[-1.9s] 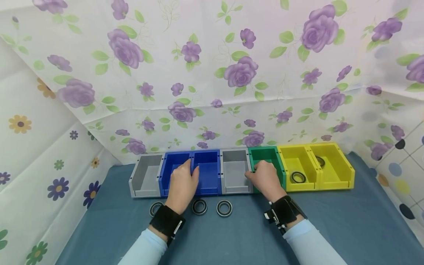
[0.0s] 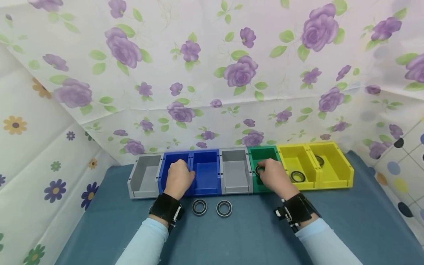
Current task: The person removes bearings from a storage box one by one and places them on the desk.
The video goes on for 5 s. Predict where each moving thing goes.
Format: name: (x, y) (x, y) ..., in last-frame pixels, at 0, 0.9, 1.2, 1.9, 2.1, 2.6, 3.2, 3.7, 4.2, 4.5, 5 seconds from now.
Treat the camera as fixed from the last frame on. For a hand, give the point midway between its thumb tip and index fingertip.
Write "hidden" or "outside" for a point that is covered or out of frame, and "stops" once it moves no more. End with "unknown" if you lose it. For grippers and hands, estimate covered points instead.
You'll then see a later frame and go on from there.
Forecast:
black and silver ring bearing: (260, 171) (258, 172) (258, 172) (258, 173) (258, 174) (260, 173) (264, 166) (260, 166) (252, 185) (250, 192) (248, 203)
right hand: (253, 166) (255, 171) (254, 171) (255, 176) (255, 177) (255, 176) (256, 165) (251, 166) (245, 182) (243, 191) (240, 201)

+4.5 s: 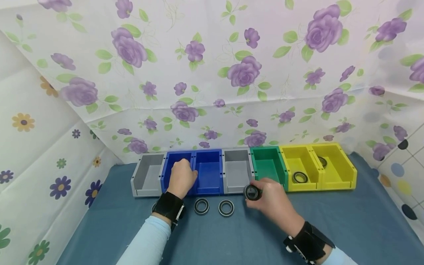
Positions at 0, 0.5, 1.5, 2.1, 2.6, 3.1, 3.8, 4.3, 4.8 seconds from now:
black and silver ring bearing: (252, 192) (250, 203) (246, 206) stops
right hand: (245, 190) (242, 201) (241, 205) (244, 194) (271, 162) (289, 162) (290, 171) unknown

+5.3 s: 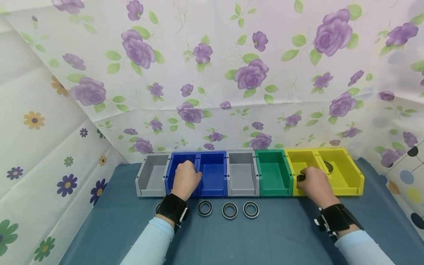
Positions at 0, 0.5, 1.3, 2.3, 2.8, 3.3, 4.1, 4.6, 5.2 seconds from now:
black and silver ring bearing: (301, 177) (303, 176) (303, 170) (281, 195) (276, 201) (274, 205) stops
right hand: (295, 180) (294, 174) (291, 169) (270, 192) (266, 199) (265, 203) (265, 205) (263, 203) (290, 168)

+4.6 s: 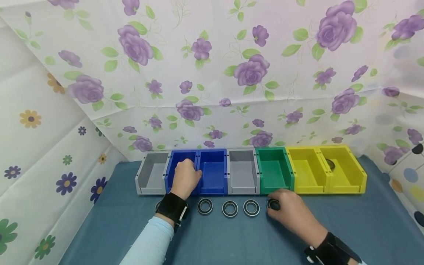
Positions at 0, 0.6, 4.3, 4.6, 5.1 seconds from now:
black and silver ring bearing: (330, 164) (330, 164) (336, 173) (338, 170) (342, 164)
right hand: (264, 202) (291, 166) (323, 177) (324, 172) (329, 163)

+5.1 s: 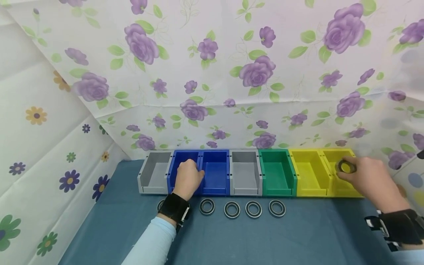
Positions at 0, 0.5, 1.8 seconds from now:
black and silver ring bearing: (346, 167) (331, 174) (307, 206)
right hand: (333, 165) (320, 173) (296, 204)

